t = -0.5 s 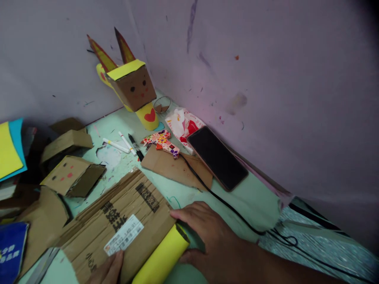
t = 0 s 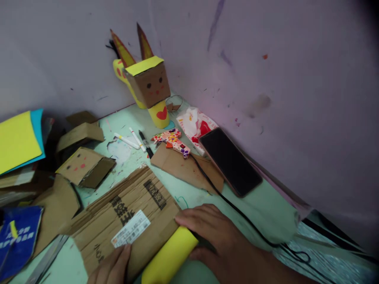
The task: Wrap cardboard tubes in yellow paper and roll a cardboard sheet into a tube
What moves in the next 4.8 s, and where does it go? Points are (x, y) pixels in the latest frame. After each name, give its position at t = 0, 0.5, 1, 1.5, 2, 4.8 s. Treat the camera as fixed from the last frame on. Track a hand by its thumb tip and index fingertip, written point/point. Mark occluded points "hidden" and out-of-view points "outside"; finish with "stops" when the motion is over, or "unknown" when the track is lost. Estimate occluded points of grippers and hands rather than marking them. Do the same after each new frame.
short yellow paper-wrapped tube: (169, 256) (169, 258) (168, 260) (169, 259) (186, 253) (128, 139)
right hand: (184, 249)/(175, 222) (191, 252)/(180, 229) (186, 219)/(169, 209) (190, 271)/(177, 243) (197, 249)/(189, 234) (107, 140)/(114, 135)

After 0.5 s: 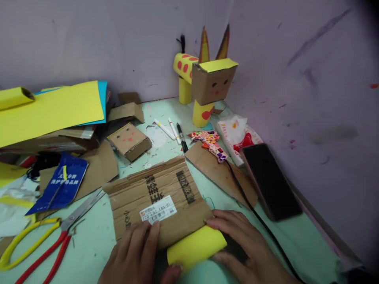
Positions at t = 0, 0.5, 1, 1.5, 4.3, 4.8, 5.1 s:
short yellow paper-wrapped tube: (196, 247) (196, 248) (196, 248) (211, 250) (169, 126) (147, 122) (147, 122)
left hand: (169, 259)/(156, 226) (170, 259)/(158, 222) (166, 256)/(160, 222) (158, 239)/(161, 218) unknown
right hand: (216, 251)/(210, 225) (219, 218)/(204, 203) (217, 266)/(208, 236) (223, 251)/(218, 233) (156, 121)/(161, 119) (158, 166)/(155, 149) (182, 222)/(176, 217)

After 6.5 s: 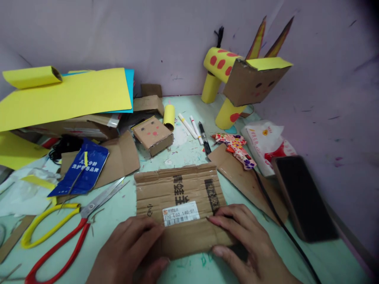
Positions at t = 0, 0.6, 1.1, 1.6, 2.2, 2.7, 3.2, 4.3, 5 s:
brown cardboard sheet with shipping label: (179, 210) (180, 209) (181, 203) (187, 208) (184, 204) (180, 198) (184, 193) (171, 200) (183, 197)
left hand: (165, 256)/(161, 229) (166, 251)/(167, 230) (166, 252)/(169, 227) (158, 242)/(163, 223) (167, 237)/(161, 224) (162, 227)/(158, 216) (193, 228)/(179, 189) (222, 193)/(214, 167) (193, 200)/(179, 169)
right hand: (216, 244)/(212, 221) (216, 247)/(212, 222) (218, 240)/(211, 218) (242, 214)/(225, 201) (228, 204)/(213, 199) (214, 194)/(213, 188) (210, 189)/(209, 184) (213, 193)/(212, 189) (213, 193)/(213, 187)

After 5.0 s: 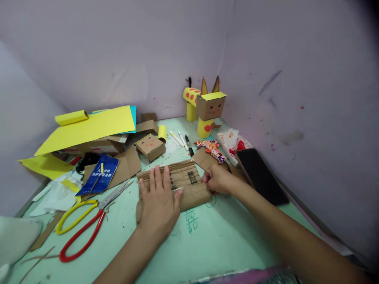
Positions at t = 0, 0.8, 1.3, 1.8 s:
brown cardboard sheet with shipping label: (175, 188) (172, 192) (171, 205) (172, 199)
left hand: (179, 185)/(168, 164) (149, 200)/(151, 198) (154, 235)/(157, 251) (153, 233)/(158, 218)
right hand: (199, 185)/(200, 182) (209, 189)/(204, 190) (208, 231)/(198, 212) (192, 221)/(190, 237)

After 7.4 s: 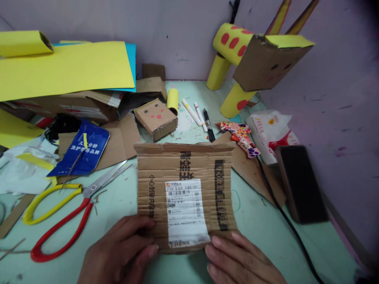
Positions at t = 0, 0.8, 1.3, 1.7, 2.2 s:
brown cardboard sheet with shipping label: (185, 197) (184, 198) (184, 191) (183, 188) (182, 182)
left hand: (154, 246)/(154, 247) (153, 237)/(152, 247) unknown
right hand: (224, 282)/(204, 273) (216, 262)/(198, 255) (218, 250)/(197, 235) (209, 228)/(198, 220) (204, 222)/(200, 203)

